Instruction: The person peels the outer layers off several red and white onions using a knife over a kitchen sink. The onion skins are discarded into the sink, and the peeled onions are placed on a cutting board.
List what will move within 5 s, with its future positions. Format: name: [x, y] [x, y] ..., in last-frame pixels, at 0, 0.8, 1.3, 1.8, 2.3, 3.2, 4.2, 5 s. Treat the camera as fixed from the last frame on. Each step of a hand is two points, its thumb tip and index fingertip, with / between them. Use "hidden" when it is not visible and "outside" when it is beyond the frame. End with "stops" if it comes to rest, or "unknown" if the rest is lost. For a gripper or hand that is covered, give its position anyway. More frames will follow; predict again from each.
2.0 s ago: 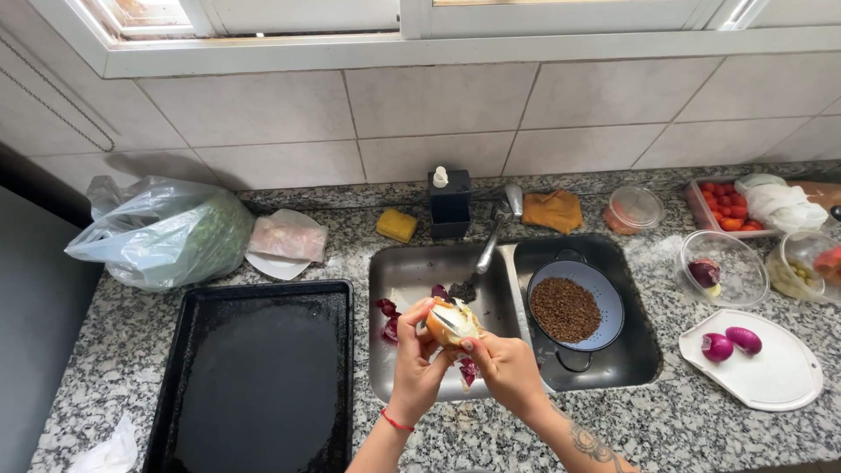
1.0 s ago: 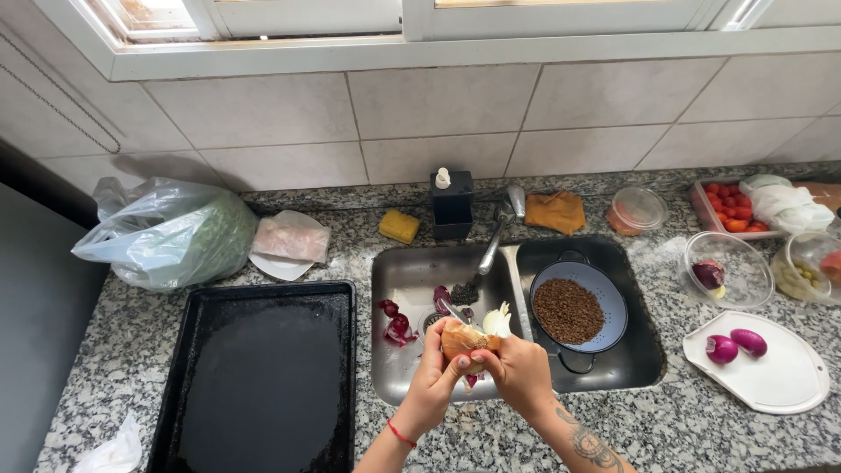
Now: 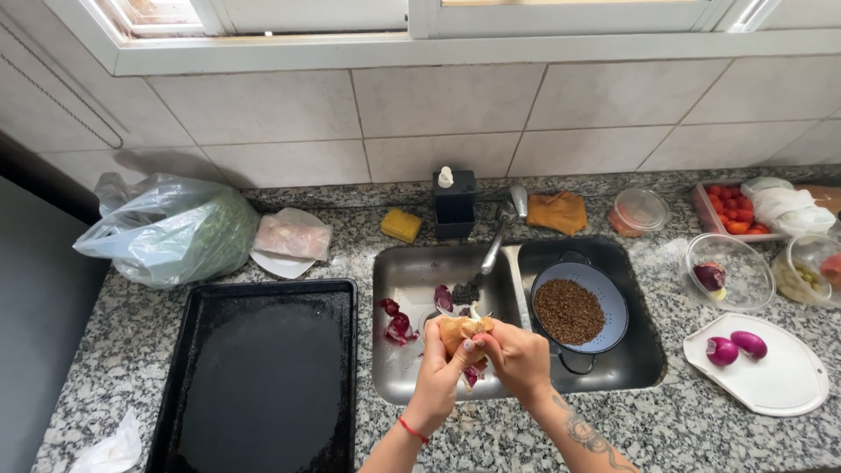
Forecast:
white onion: [459, 334] [455, 328] [457, 336] [420, 336] [429, 320] [455, 334] [454, 325] [454, 323]
small paring knife: [445, 313] [467, 300] [464, 299] [476, 326] [485, 317] [471, 313] [457, 300] [448, 315]
left hand: [471, 338]/[462, 326] [465, 338]/[453, 313] [473, 365]/[456, 322] [434, 354]/[417, 307] [411, 320]/[435, 311] [427, 312]/[462, 312] [421, 314]/[450, 305] [423, 315]/[450, 303]
right hand: [479, 337]/[487, 346] [478, 334]/[498, 355] [490, 319]/[493, 353] [491, 323]/[503, 338] [495, 330]/[490, 340] [447, 354]/[484, 346] [453, 343]/[457, 344] [456, 340]/[444, 356]

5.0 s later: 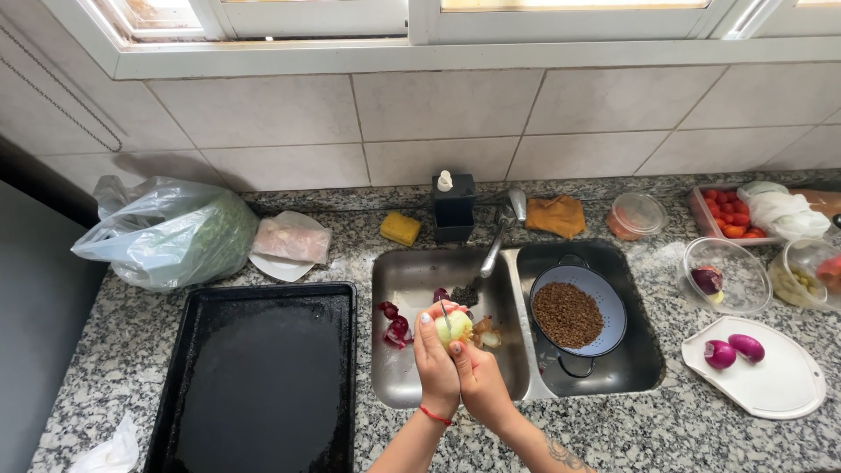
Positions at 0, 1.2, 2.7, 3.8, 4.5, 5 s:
white onion: [453, 327] [447, 332] [455, 333] [452, 348] [434, 325] [451, 331]
small paring knife: [447, 319] [453, 378] [479, 308] [454, 337] [493, 291] [461, 319]
left hand: [423, 320]/[449, 307] [425, 314]/[446, 300] [437, 341]/[443, 317] [469, 369]/[472, 328] [425, 334]/[441, 304] [450, 349]/[445, 310]
right hand: [455, 344]/[443, 361] [468, 379]/[472, 375] [469, 340]/[486, 348] [468, 355]/[477, 356] [484, 325]/[505, 325] [458, 343]/[485, 349]

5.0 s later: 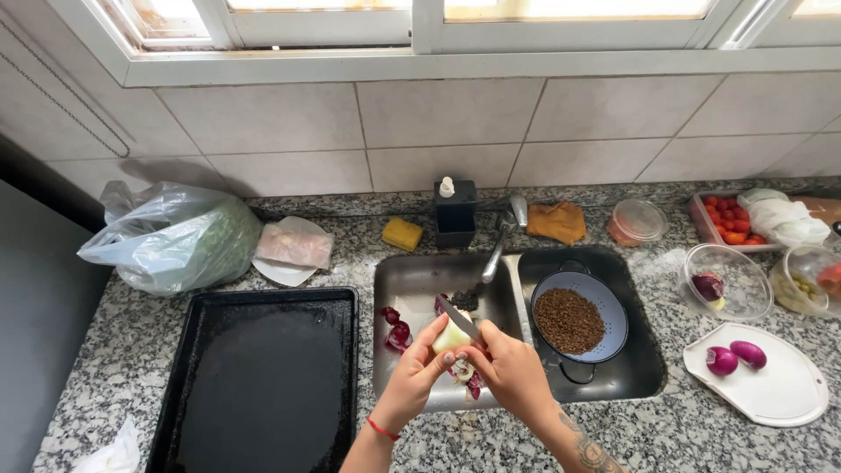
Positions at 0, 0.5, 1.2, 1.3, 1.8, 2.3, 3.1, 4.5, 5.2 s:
white onion: [453, 334] [455, 333] [451, 341] [451, 353] [453, 352] [454, 352] [457, 371] [772, 340] [772, 340]
small paring knife: [464, 322] [466, 322] [453, 332] [456, 338] [461, 334] [463, 334] [485, 353] [834, 334] [748, 315]
dark red onion: [708, 286] [708, 286] [708, 286] [708, 286] [708, 286] [708, 286] [708, 286] [770, 273] [773, 303]
left hand: [453, 352]/[448, 313] [457, 353]/[452, 313] [455, 358]/[453, 314] [461, 369]/[461, 319] [472, 366]/[471, 333] [473, 370]/[475, 333] [460, 364]/[480, 357] [726, 290]/[735, 271] [749, 319]/[723, 290]
right hand: [460, 346]/[487, 353] [463, 347]/[493, 354] [467, 354]/[489, 360] [468, 356]/[486, 365] [471, 355]/[483, 368] [473, 358]/[484, 369] [481, 386]/[481, 343] [799, 353]/[822, 343] [751, 345]/[754, 341]

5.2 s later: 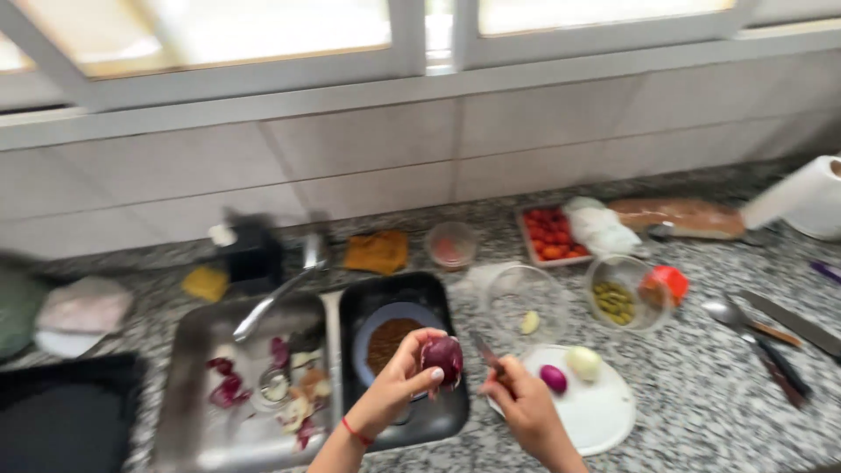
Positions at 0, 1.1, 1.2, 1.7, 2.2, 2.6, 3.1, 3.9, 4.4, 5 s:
small paring knife: [488, 355] [143, 426] [136, 432] [128, 427] [129, 431] [119, 442] [93, 455] [113, 410] outside [149, 396]
dark red onion: [442, 359] outside outside outside outside outside outside [0, 452] [6, 435] [7, 456]
left hand: [441, 372]/[441, 336] outside/[120, 432] outside/[123, 442] outside/[100, 436] outside/[72, 446] outside/[83, 447] outside/[81, 445] [94, 452]/[88, 403] [83, 444]/[83, 388] [45, 442]/[115, 394]
right hand: [483, 390]/[492, 384] outside/[194, 455] outside/[181, 453] outside/[184, 458] outside/[164, 468] outside/[171, 462] outside [118, 437]/[141, 433] outside/[153, 466] [142, 437]/[172, 431]

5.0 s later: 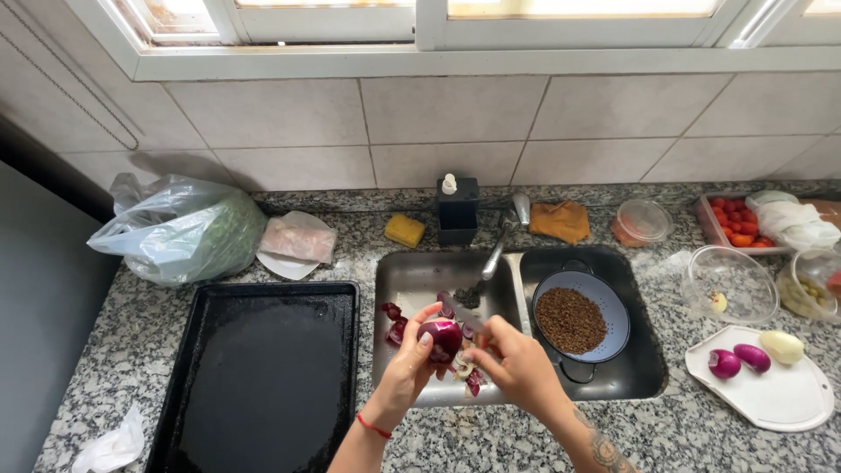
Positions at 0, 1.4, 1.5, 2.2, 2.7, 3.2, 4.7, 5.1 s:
small paring knife: [465, 317] [453, 349] [456, 344] [470, 317] [457, 339] [456, 346] [490, 335] [482, 333]
dark red onion: [440, 339] [450, 349] [452, 349] [448, 348] [450, 360] [450, 368] [478, 356] [472, 354]
left hand: [431, 337]/[439, 309] [435, 329]/[459, 335] [436, 326]/[459, 333] [430, 321]/[451, 328] [438, 330]/[461, 337] [439, 330]/[464, 346] [464, 348]/[470, 350] [472, 363]/[469, 325]
right hand: [467, 351]/[489, 349] [467, 362]/[496, 361] [471, 359]/[499, 362] [477, 337]/[494, 346] [462, 367]/[492, 365] [460, 373]/[488, 375] [491, 374]/[515, 373] [477, 381]/[503, 362]

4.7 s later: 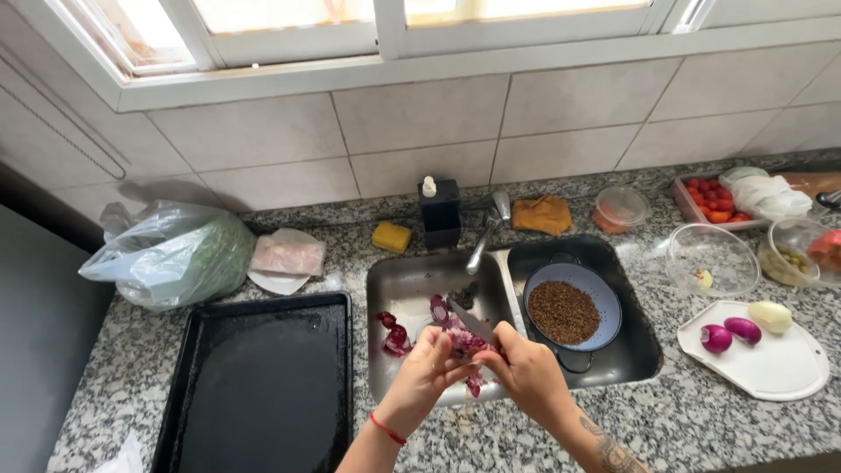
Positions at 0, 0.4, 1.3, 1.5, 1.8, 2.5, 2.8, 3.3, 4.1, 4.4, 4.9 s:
small paring knife: [473, 323] [465, 322] [466, 316] [461, 318] [463, 321] [474, 333] [479, 323] [470, 293] [454, 360] [480, 297] [439, 321]
dark red onion: [461, 344] [455, 342] [452, 336] [449, 334] [454, 336] [443, 324] [422, 316] [431, 323] [418, 323] [421, 327] [436, 335]
left hand: [447, 337]/[454, 339] [454, 349]/[452, 317] [458, 349]/[453, 314] [456, 347]/[448, 311] [462, 358]/[450, 316] [455, 345]/[433, 310] [422, 331]/[409, 309] [434, 343]/[419, 313] [412, 342]/[406, 317] [409, 336]/[410, 307] [436, 347]/[443, 317]
right hand: [476, 360]/[501, 358] [462, 368]/[489, 350] [475, 351]/[475, 350] [472, 345]/[463, 341] [476, 342]/[464, 346] [484, 349]/[491, 359] [488, 339]/[495, 352] [465, 327]/[483, 332] [465, 360]/[472, 371] [487, 319]/[493, 329] [448, 357]/[475, 343]

